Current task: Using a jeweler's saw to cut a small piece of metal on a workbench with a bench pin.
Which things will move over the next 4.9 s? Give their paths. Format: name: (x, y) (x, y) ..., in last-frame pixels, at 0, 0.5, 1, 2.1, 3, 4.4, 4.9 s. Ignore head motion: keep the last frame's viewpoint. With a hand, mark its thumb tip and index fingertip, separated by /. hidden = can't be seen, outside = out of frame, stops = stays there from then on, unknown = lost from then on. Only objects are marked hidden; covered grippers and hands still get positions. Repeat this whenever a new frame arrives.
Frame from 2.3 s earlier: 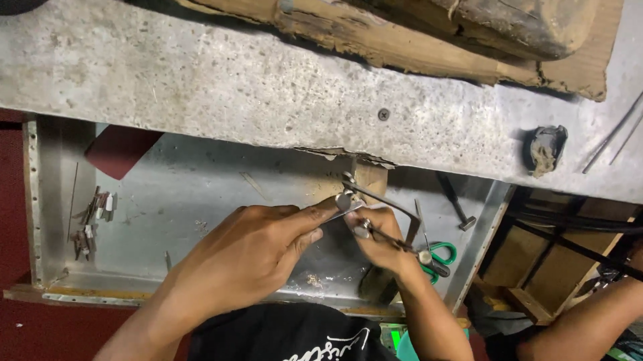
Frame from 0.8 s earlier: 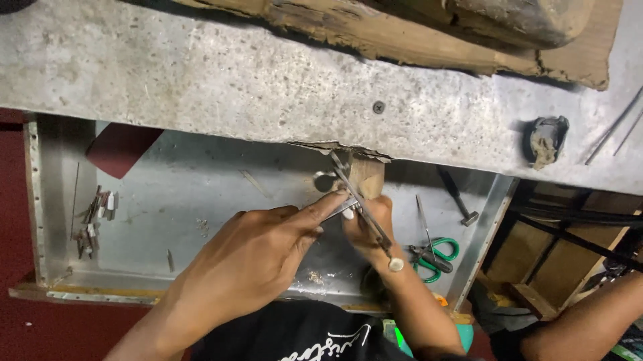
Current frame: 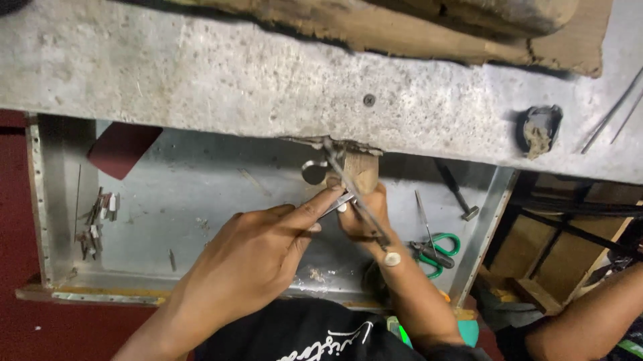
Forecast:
jeweler's saw: (360, 206) (357, 214) (364, 217) (354, 215) (377, 202) stops
left hand: (305, 236)/(342, 184) (303, 238)/(339, 187) (311, 238)/(339, 186) (309, 241)/(333, 190) (308, 250)/(333, 200) (308, 245)/(332, 199) (311, 242)/(338, 194)
right hand: (345, 192)/(340, 193) (350, 204)/(355, 215) (352, 209)/(349, 214) (355, 204)/(358, 214) (352, 206)/(362, 216) (347, 202)/(343, 206) (354, 201)/(350, 204)

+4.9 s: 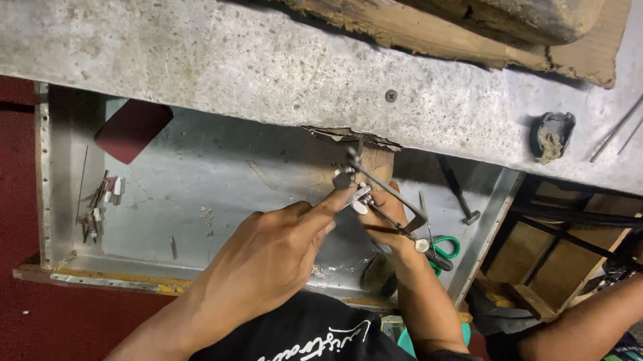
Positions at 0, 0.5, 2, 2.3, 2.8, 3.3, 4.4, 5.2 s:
jeweler's saw: (387, 201) (359, 199) (331, 193) (340, 206) (328, 181) (386, 198) (377, 190) (348, 191)
right hand: (360, 198)/(355, 201) (363, 200)/(369, 212) (356, 196)/(356, 203) (357, 204)/(356, 210) (354, 194)/(354, 198) (352, 197)/(362, 213) (356, 184)/(355, 194) (357, 196)/(364, 208)

